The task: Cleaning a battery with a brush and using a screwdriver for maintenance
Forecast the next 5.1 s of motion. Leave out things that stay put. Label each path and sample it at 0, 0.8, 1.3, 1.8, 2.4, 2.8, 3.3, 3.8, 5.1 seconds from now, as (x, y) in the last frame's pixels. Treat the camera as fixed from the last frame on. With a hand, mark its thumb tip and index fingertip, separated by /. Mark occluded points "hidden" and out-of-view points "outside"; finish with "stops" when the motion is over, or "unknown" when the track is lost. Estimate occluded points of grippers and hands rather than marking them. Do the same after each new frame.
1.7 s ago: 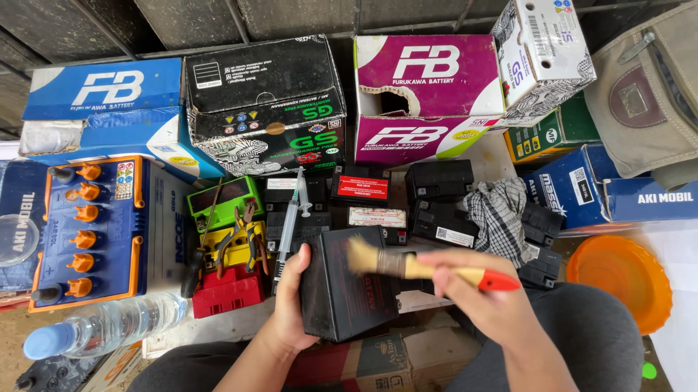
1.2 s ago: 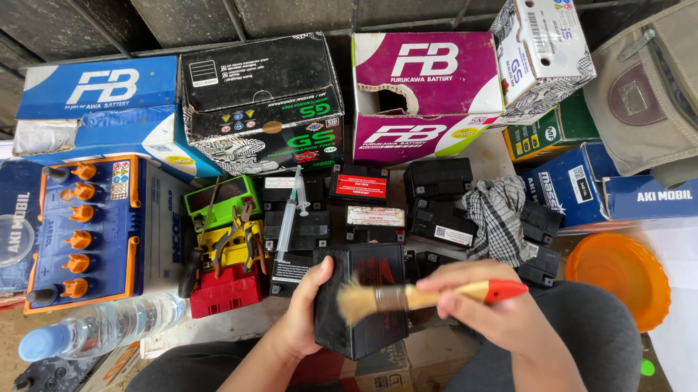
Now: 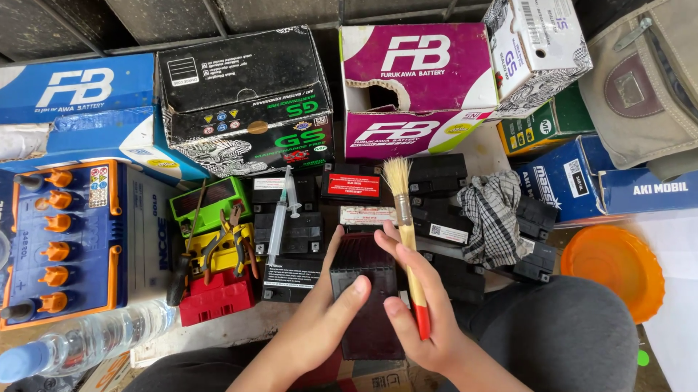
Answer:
black rectangular battery: (365, 292) (381, 282) stops
wooden paintbrush with red-tipped handle: (408, 245) (414, 222) (447, 212) (484, 274) (467, 241) (457, 233) (440, 255) (439, 278) (441, 257)
left hand: (363, 279)/(339, 230) (373, 257)/(351, 210) (391, 340)/(352, 219) (392, 337)/(358, 223) stops
right hand: (393, 300)/(396, 248) (406, 256)/(404, 216) (438, 240)/(438, 202) (482, 265)/(470, 283) (469, 232)/(454, 241) (461, 228)/(442, 233) (444, 255)/(427, 258) (440, 275)/(424, 280) (441, 263)/(424, 251)

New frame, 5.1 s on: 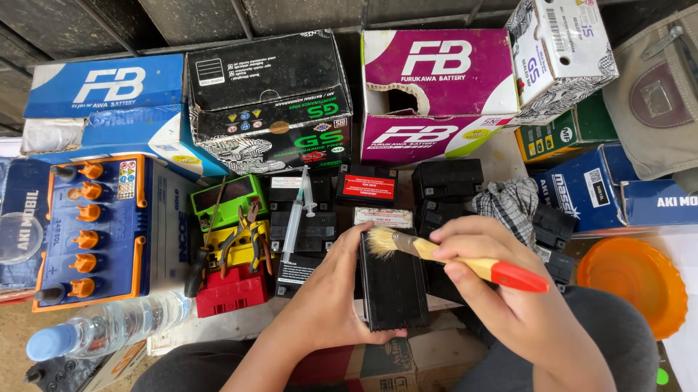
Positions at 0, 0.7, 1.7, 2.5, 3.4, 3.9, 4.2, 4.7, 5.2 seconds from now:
wooden paintbrush with red-tipped handle: (456, 259) (457, 257) (460, 268) (479, 258) (453, 244) (480, 301) (486, 304) (491, 237) (448, 291)
right hand: (455, 266)/(438, 253) (454, 269)/(437, 257) (460, 277)/(434, 268) (479, 267)/(461, 255) (453, 251)/(438, 242) (487, 309)/(458, 305) (493, 312)/(466, 309) (499, 238)/(480, 238) (452, 301)/(430, 290)

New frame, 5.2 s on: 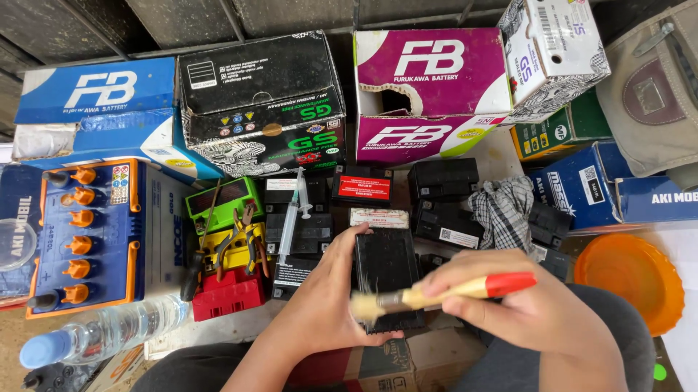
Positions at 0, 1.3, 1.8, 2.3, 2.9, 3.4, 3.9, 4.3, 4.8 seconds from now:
wooden paintbrush with red-tipped handle: (443, 293) (452, 306) (459, 254) (466, 308) (479, 295) (459, 238) (490, 297) (460, 261) (441, 269)
right hand: (446, 303)/(424, 292) (452, 320)/(429, 306) (465, 257)/(448, 248) (471, 317)/(445, 311) (486, 298)/(463, 294) (462, 241)/(445, 233) (496, 304)/(471, 300) (466, 267)/(447, 257) (444, 277)/(425, 267)

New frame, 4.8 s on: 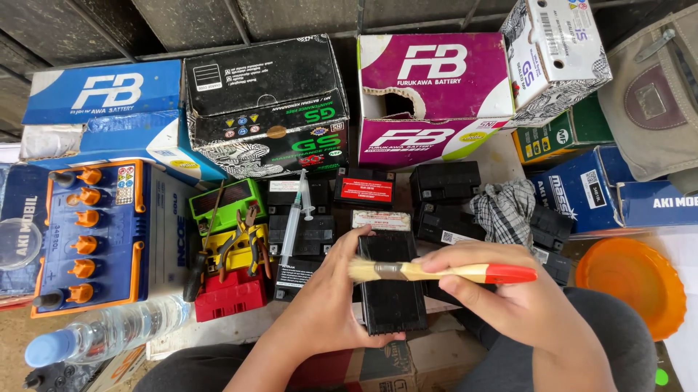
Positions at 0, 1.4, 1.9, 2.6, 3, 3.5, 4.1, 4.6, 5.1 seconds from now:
wooden paintbrush with red-tipped handle: (442, 271) (481, 288) (485, 253) (487, 242) (468, 291) (466, 249) (463, 252) (456, 296) (481, 278)
right hand: (445, 280)/(426, 269) (485, 301)/(460, 293) (500, 258)/(476, 249) (498, 250)/(475, 239) (477, 299)/(456, 293) (470, 258)/(447, 245) (466, 259)/(447, 249) (455, 305)/(436, 299) (486, 291)/(461, 275)

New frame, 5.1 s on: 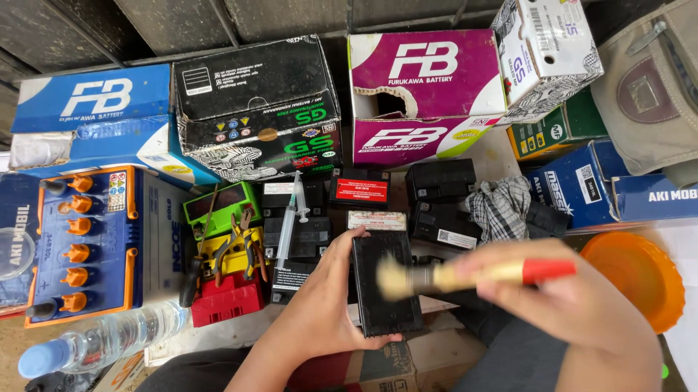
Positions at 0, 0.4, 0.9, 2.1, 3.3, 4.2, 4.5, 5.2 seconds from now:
wooden paintbrush with red-tipped handle: (476, 275) (480, 302) (474, 238) (414, 357) (498, 298) (494, 366) (509, 258) (485, 304)
left hand: (398, 342)/(361, 230) (391, 341)/(365, 233) (397, 341)/(365, 230) (387, 341)/(360, 231) (397, 341)/(364, 229) (382, 341)/(363, 232) (381, 342)/(369, 235) (387, 333)/(393, 238)
right hand: (481, 288)/(456, 273) (488, 307)/(462, 302) (477, 248)/(455, 238) outside/(408, 371) (493, 324)/(466, 285) (487, 391)/(459, 371) (523, 270)/(502, 263) (485, 316)/(460, 314)

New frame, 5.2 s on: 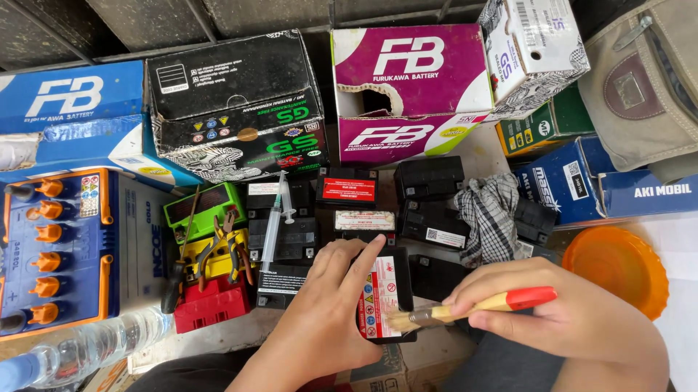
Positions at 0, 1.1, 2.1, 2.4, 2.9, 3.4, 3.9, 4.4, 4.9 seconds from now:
black rectangular battery: (376, 294) (372, 296) (372, 296) (371, 297) (360, 296) (382, 293) stops
wooden paintbrush with red-tipped handle: (471, 308) (392, 294) (400, 265) (384, 238) (388, 228) (478, 246) (467, 250) (450, 256) (444, 197)
left hand: (374, 337)/(378, 240) (345, 361)/(332, 241) (345, 360)/(330, 240) (344, 356)/(337, 247) (363, 361)/(336, 232) (392, 352)/(351, 225) (389, 351)/(338, 228) (382, 347)/(357, 240) (388, 337)/(346, 246)
right hand: (471, 321)/(446, 319) (387, 312)/(369, 296) (391, 286)/(379, 254) (382, 256)/(377, 230) (386, 244)/(380, 228) (488, 246)/(465, 243) (470, 255)/(453, 244) (457, 260)/(439, 249) (444, 216)/(429, 194)

